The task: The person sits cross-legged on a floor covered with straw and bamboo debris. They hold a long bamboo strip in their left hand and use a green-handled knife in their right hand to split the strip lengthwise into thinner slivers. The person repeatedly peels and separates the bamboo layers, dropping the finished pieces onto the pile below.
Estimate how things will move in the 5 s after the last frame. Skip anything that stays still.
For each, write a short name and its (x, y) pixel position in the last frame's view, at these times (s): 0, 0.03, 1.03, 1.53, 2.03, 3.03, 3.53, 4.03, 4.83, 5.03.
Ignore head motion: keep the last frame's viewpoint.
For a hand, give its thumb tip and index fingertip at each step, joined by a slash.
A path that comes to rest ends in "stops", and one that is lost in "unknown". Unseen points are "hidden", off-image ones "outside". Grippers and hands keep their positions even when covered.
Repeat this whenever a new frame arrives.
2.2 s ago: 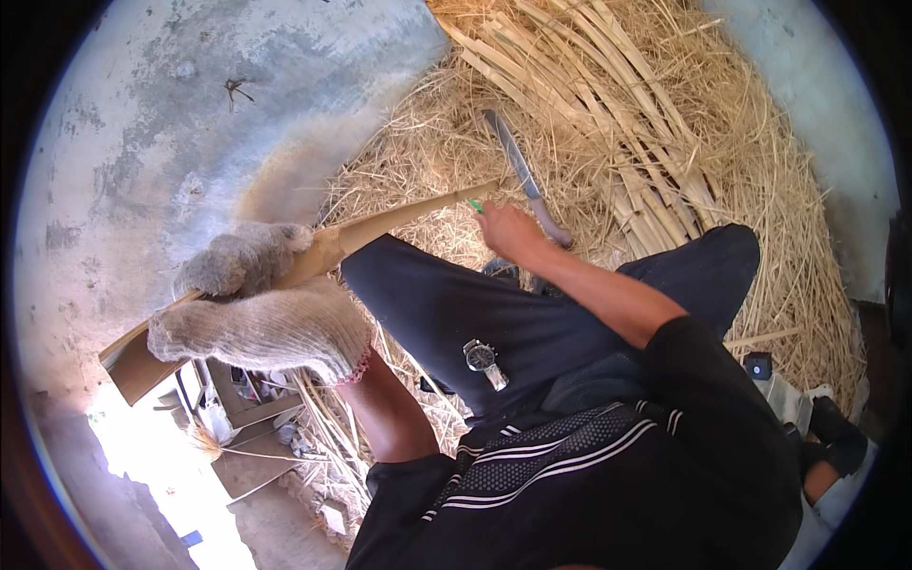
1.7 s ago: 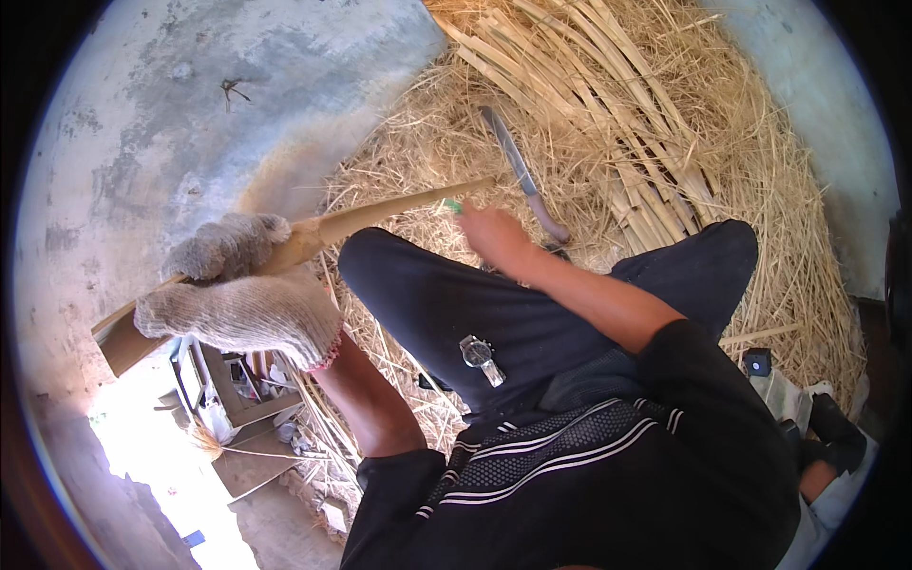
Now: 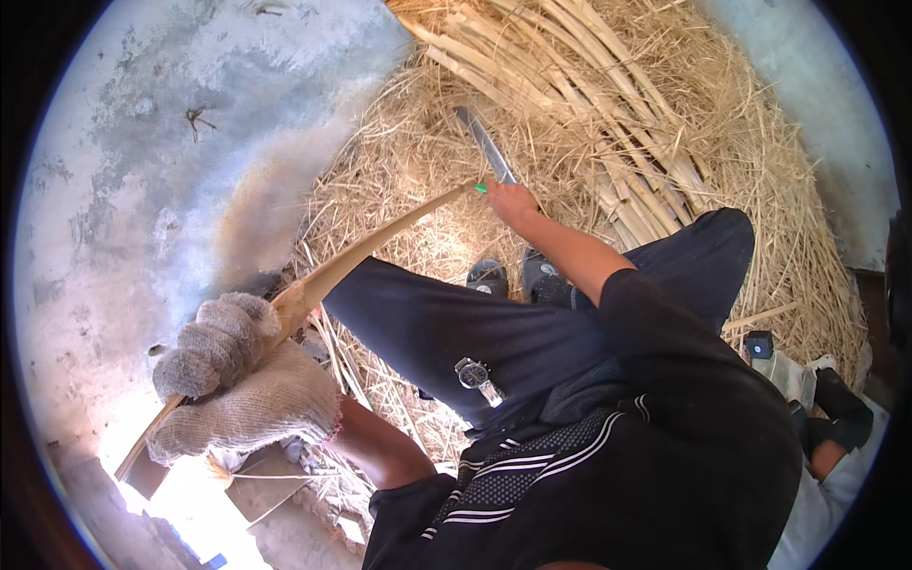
long bamboo strip: (319, 281) (320, 280) (305, 300) (303, 293) (313, 304) (311, 341) (310, 383) (411, 385) (423, 375) (414, 362)
green utility knife: (482, 188) (479, 184) (501, 182) (473, 196) (544, 156) (383, 288) (513, 231) (453, 328) (479, 263) (449, 300)
left hand: (156, 463)/(222, 385) (155, 461)/(221, 381) (166, 468)/(226, 411) (157, 463)/(214, 394) (159, 446)/(210, 391) (230, 499)/(271, 418) (233, 446)/(282, 424) (401, 517)/(409, 487) (415, 504)/(427, 492) (386, 503)/(406, 485)
right hand: (492, 197)/(495, 192) (492, 193)/(494, 189) (513, 187)/(517, 186) (477, 209)/(480, 200) (520, 155)/(523, 146) (397, 309)/(411, 288) (513, 253)/(516, 242) (464, 332)/(470, 318) (480, 285)/(491, 277) (456, 314)/(465, 302)

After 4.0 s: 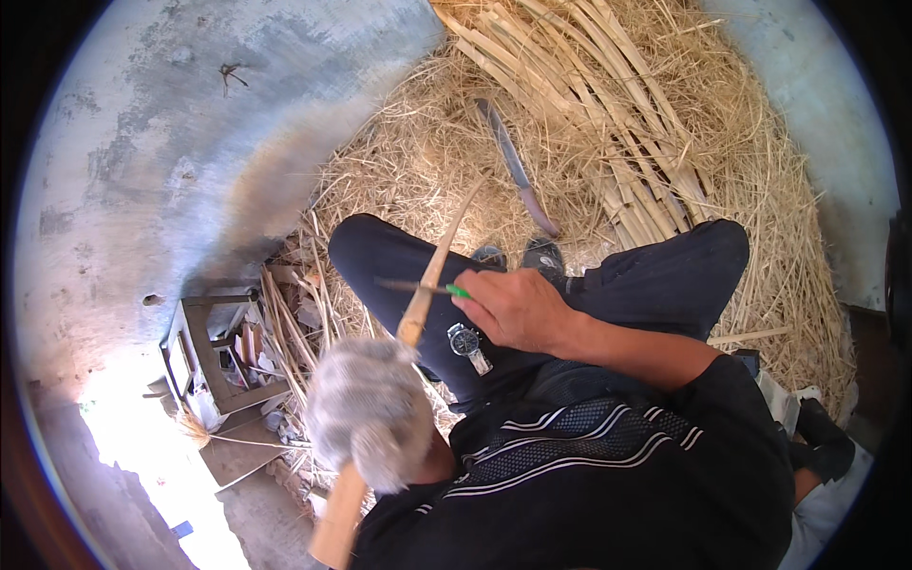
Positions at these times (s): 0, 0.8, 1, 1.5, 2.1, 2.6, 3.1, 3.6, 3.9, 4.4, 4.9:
long bamboo strip: (419, 306) (428, 309) (421, 295) (464, 337) (333, 207) (391, 217) (370, 178) (424, 224) (358, 292) (328, 309) (358, 301)
green utility knife: (455, 291) (485, 241) (454, 268) (569, 227) (387, 167) (421, 178) (434, 184) (465, 169) (431, 203) (427, 273) (453, 230)
left hand: (388, 439)/(398, 418) (402, 434)/(414, 431) (373, 429)/(393, 420) (501, 468)/(477, 461) (444, 368)/(416, 366) (444, 329)/(445, 284) (472, 330)/(463, 293) (418, 360)/(390, 310) (320, 431)/(301, 388) (158, 485)/(217, 417) (171, 525)/(240, 444)
right hand: (464, 295)/(472, 283) (484, 259)/(495, 253) (459, 279)/(468, 269) (551, 241)/(555, 254) (338, 202)/(337, 212) (388, 204)/(390, 211) (394, 214)/(381, 222) (435, 176)/(431, 195) (406, 217)/(414, 230) (424, 292)/(438, 271) (460, 247)/(475, 232)

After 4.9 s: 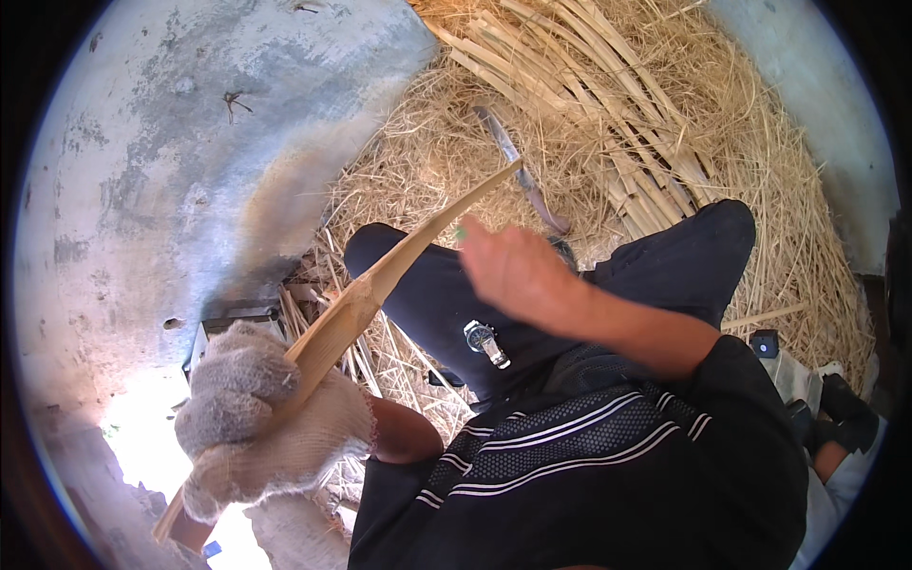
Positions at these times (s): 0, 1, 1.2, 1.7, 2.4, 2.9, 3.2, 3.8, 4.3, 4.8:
long bamboo strip: (369, 291) (356, 281) (373, 271) (372, 273) (367, 225) (372, 235) (371, 240) (291, 208) (302, 162) (314, 177)
green utility knife: (462, 232) (465, 241) (468, 236) (472, 221) (501, 192) (496, 191) (543, 190) (535, 242) stops
long wooden-handled machete: (522, 172) (522, 172) (522, 172) (522, 172) (522, 172) (522, 172) (522, 172) (520, 168) (346, 118) (331, 168)
left hand: (191, 497)/(263, 426) (153, 478)/(225, 380) (221, 479)/(278, 363) (220, 473)/(284, 365) (158, 392)/(240, 300) (169, 417)/(250, 324) (177, 419)/(248, 335) (94, 342)/(168, 299) (119, 223)/(203, 188) (130, 227)/(217, 199)
right hand: (468, 246)/(481, 232) (466, 263)/(479, 253) (460, 266)/(475, 256) (478, 251)/(488, 250) (491, 209)/(499, 207) (497, 207)/(502, 206) (534, 209)/(535, 199) (539, 211)/(548, 196) (481, 227)/(497, 239) (424, 248)/(456, 269)

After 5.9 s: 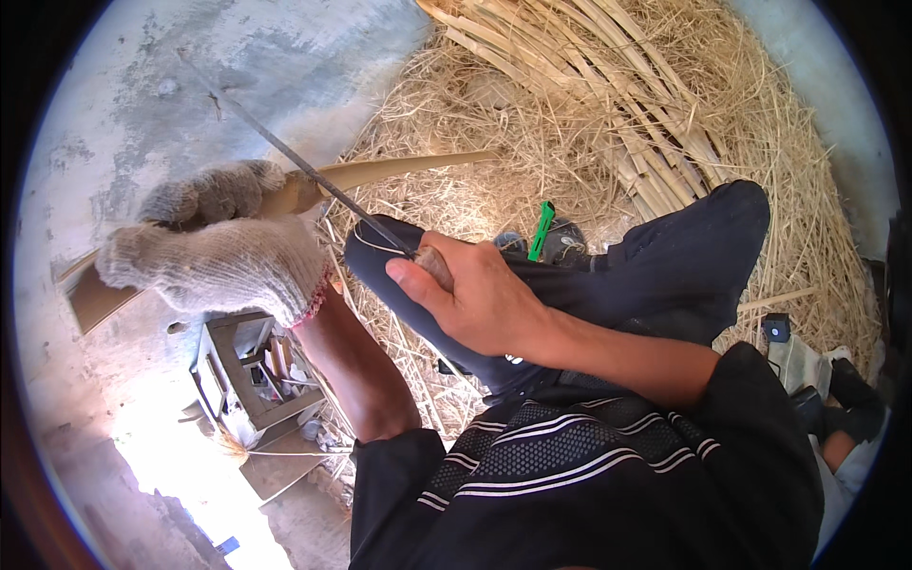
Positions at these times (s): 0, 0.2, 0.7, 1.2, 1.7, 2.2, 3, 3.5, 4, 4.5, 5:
long bamboo strip: (319, 182) (307, 206) (325, 218) (331, 205) (361, 219) (355, 210) (333, 215) (347, 211) (346, 208) (351, 213) (366, 215)
long wooden-handled machete: (338, 194) (332, 224) (447, 233) (372, 226) (455, 208) (471, 218) (402, 236) (378, 218) (411, 232) (422, 232) (488, 235)
left hand: (104, 264)/(178, 212) (115, 278)/(183, 233) (131, 273)/(200, 239) (117, 282)/(187, 233) (126, 298)/(240, 256) (156, 380)/(245, 285) (159, 378)/(248, 287) (164, 375)/(251, 286) (166, 360)/(251, 262) (170, 368)/(254, 267) (173, 379)/(263, 271)
right hand: (396, 268)/(434, 281) (391, 275)/(430, 282) (453, 257)/(483, 282) (424, 270)/(463, 296) (451, 240)/(488, 274) (456, 237)/(493, 285) (428, 260)/(466, 306) (412, 272)/(449, 296) (444, 254)/(473, 314) (454, 269)/(495, 315) (480, 252)/(509, 284)

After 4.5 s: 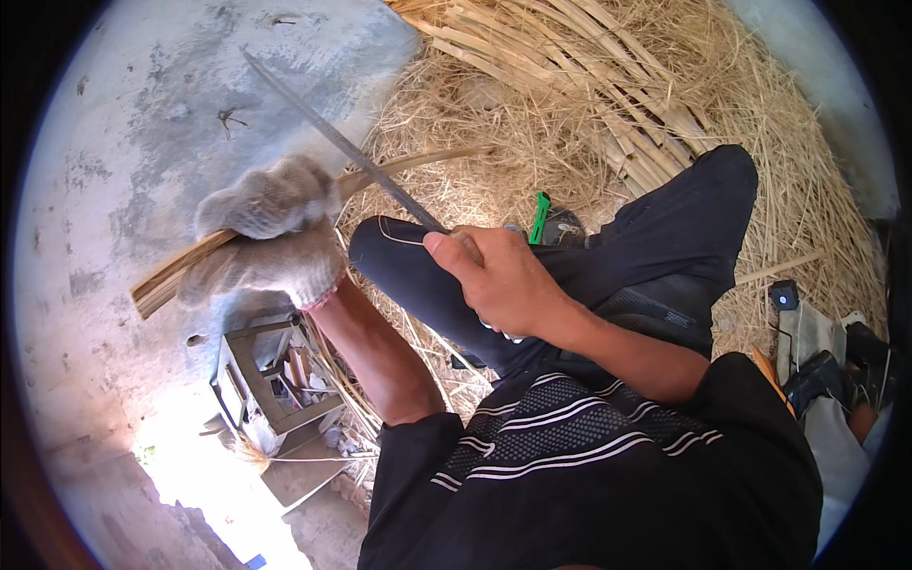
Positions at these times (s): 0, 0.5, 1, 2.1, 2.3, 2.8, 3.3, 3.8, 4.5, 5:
long bamboo strip: (342, 187) (355, 187) (346, 156) (320, 156) (318, 157) (316, 161) (325, 150) (319, 147) (313, 158) (308, 165)
long wooden-handled machete: (390, 187) (449, 196) (468, 186) (448, 170) (497, 168) (446, 162) (441, 158) (443, 164) (501, 184) (522, 168)
left hand: (192, 314)/(266, 231) (194, 321)/(274, 235) (167, 257)/(251, 180) (154, 247)/(220, 191) (153, 249)/(222, 192) (149, 281)/(210, 209) (153, 260)/(224, 193) (134, 225)/(212, 179) (149, 259)/(216, 199) (148, 260)/(210, 211)
right hand: (436, 235)/(479, 278) (464, 226)/(496, 256) (469, 201)/(501, 237) (462, 186)/(491, 205) (504, 184)/(526, 207) (468, 186)/(503, 214) (461, 186)/(485, 210) (468, 187)/(490, 208) (507, 191)/(524, 212) (532, 186)/(550, 192)

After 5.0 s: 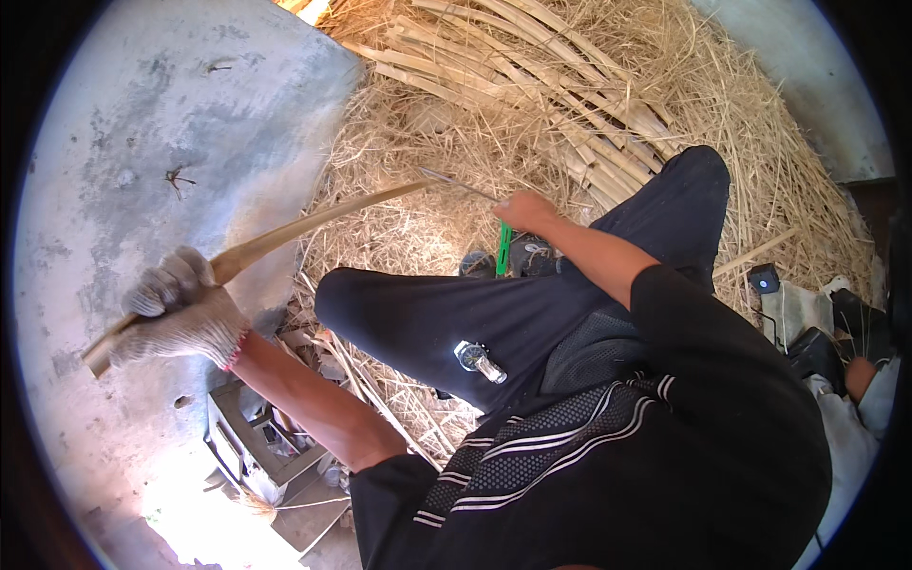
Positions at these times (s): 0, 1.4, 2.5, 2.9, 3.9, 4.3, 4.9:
long bamboo strip: (254, 249) (277, 271) (279, 270) (274, 288) (262, 323) (253, 357) (243, 316)
long wooden-handled machete: (482, 194) (474, 199) (483, 206) (477, 202) (501, 194) (496, 209) (494, 165)
left hand: (120, 383)/(165, 314) (129, 405)/(188, 350) (142, 417)/(193, 355) (163, 440)/(202, 377) (142, 494)/(179, 437) unknown
right hand: (493, 212)/(513, 214) (486, 212)/(511, 218) (490, 214)/(515, 216) (485, 217)/(508, 221) (526, 206)/(542, 216) (526, 212)/(542, 224) (508, 187)/(522, 194)

